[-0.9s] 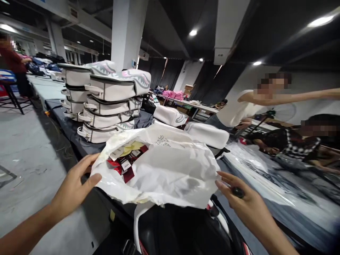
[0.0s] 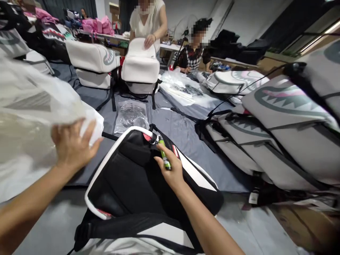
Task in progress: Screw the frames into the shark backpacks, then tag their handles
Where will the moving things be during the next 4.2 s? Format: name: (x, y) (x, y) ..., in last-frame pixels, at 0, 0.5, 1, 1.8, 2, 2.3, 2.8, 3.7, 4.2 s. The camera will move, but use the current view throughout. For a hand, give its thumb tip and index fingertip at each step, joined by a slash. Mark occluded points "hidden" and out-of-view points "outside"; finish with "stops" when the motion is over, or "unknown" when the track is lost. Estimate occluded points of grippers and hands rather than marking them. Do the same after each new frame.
white plastic shopping bag: (37, 127) (60, 131) stops
green electric screwdriver: (164, 154) (164, 167) (168, 192) (167, 176) (157, 173) (149, 166) (149, 164) (149, 161) (150, 162)
white shark backpack with black back: (149, 191) (149, 191) (154, 199) (154, 198) (152, 196) (151, 194) stops
left hand: (96, 141)/(89, 124) (108, 135)/(102, 136) (140, 167)/(156, 135) (129, 156)/(145, 129) (127, 155)/(145, 130) (128, 153)/(146, 130) (127, 152)/(145, 129) stops
right hand: (157, 157)/(158, 144) (156, 166)/(160, 158) (161, 193)/(159, 185) (158, 177)/(152, 166) (150, 171)/(143, 167) (144, 166)/(140, 160) (142, 164)/(138, 158) (143, 161)/(138, 156) (143, 161)/(138, 156)

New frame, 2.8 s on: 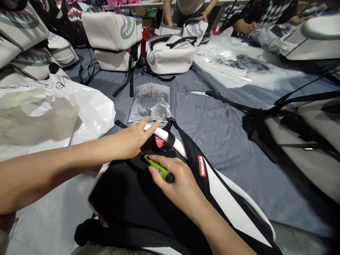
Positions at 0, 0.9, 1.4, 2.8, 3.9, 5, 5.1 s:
green electric screwdriver: (158, 169) (160, 164) (161, 165) (156, 164) (212, 125) (176, 121) (178, 121)
white shark backpack with black back: (159, 198) (157, 187) (157, 187) (158, 188) (143, 194) (129, 182) (129, 186)
left hand: (135, 147)/(159, 121) (135, 144)/(158, 122) (136, 145)/(157, 122) (135, 145)/(158, 122) (106, 162)/(121, 138) (112, 153)/(126, 130) (114, 151)/(129, 129)
right hand: (149, 166)/(145, 157) (151, 163)/(146, 155) (152, 163)/(146, 154) (150, 162)/(146, 154) (193, 125)/(177, 117) (160, 118)/(160, 121) (165, 116)/(163, 119)

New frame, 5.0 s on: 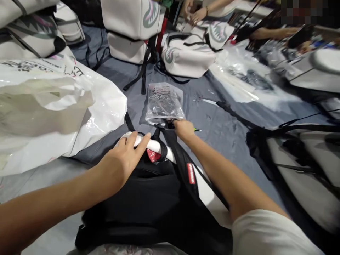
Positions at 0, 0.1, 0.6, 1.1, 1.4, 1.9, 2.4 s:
green electric screwdriver: (191, 129) (195, 129) (266, 190) (232, 210) (226, 182) (190, 175) (180, 174)
white shark backpack with black back: (151, 195) (155, 203) (169, 220) outside (169, 225) (160, 214) (157, 211)
black and pink card: hidden (176, 123) (205, 168) (189, 170) (189, 161) hidden hidden
left hand: (129, 157)/(148, 135) (134, 157)/(154, 136) (140, 160)/(161, 136) (176, 170)/(176, 170) (144, 180)/(147, 166) (128, 185)/(134, 182) (125, 182)/(119, 157)
right hand: (175, 123)/(174, 125) (182, 122)/(178, 124) (226, 167)/(219, 161) (198, 183)/(190, 170) (198, 165)/(194, 162) (159, 177)/(152, 178) (150, 180)/(146, 182)

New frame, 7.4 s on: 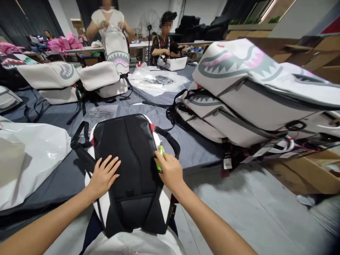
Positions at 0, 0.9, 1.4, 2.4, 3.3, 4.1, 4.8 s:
green electric screwdriver: (160, 159) (179, 156) (169, 149) (168, 146) (166, 141) (173, 152) (163, 175)
white shark backpack with black back: (130, 174) (131, 165) (125, 161) (125, 159) (124, 156) (131, 163) (146, 194)
left hand: (116, 173)/(121, 163) (149, 145)/(144, 134) (153, 153)/(149, 149) (152, 151)/(150, 149) (153, 151)/(150, 148) (149, 152)/(147, 142) (133, 164)/(135, 156)
right hand: (156, 160)/(151, 153) (170, 153)/(173, 148) (161, 144)/(161, 148) (159, 141)/(159, 148) (157, 138)/(159, 146) (161, 150)/(161, 147) (157, 173)/(150, 171)

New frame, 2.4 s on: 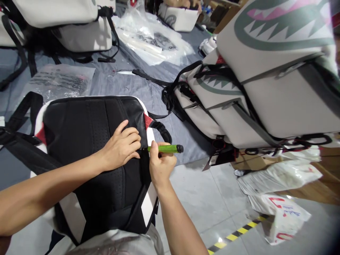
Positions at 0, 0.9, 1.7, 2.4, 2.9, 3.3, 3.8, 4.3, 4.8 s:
green electric screwdriver: (165, 149) (162, 141) (172, 163) (156, 204) (137, 218) (144, 212) (144, 177) (144, 172) (143, 170)
white shark backpack with black back: (98, 164) (97, 160) (108, 170) (127, 237) (125, 219) (125, 217) (120, 210) (113, 203) (108, 201)
left hand: (141, 152)/(137, 148) (141, 152)/(138, 147) (136, 152)/(134, 137) (105, 199)/(111, 178) (113, 157)/(124, 120) (120, 167)/(146, 134) (124, 157)/(139, 126) (122, 151)/(136, 124) (123, 149)/(135, 124)
right hand: (152, 141)/(151, 148) (150, 136)/(150, 146) (154, 158)/(155, 152) (145, 196)/(136, 201) (128, 202)/(117, 216) (128, 203)/(123, 205) (131, 181)/(128, 171) (135, 177)/(123, 169) (132, 174)/(121, 168)

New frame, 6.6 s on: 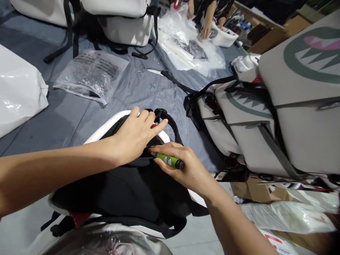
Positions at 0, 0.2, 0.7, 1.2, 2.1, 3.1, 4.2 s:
green electric screwdriver: (167, 160) (167, 160) (157, 163) (152, 159) (147, 155) (146, 154) (199, 113)
white shark backpack with black back: (126, 177) (127, 178) (143, 197) (148, 193) (144, 187) (137, 183) (124, 174)
left hand: (148, 139)/(164, 119) (147, 140)/(165, 120) (123, 151)/(158, 110) (120, 137)/(155, 111) (120, 136)/(139, 105) (119, 135)/(139, 106) (112, 138)/(132, 108)
right hand: (156, 159)/(148, 153) (156, 159)/(148, 153) (144, 160)/(140, 151) (143, 159)/(137, 149) (137, 152)/(131, 146) (135, 150)/(130, 143) (164, 100)/(155, 100)

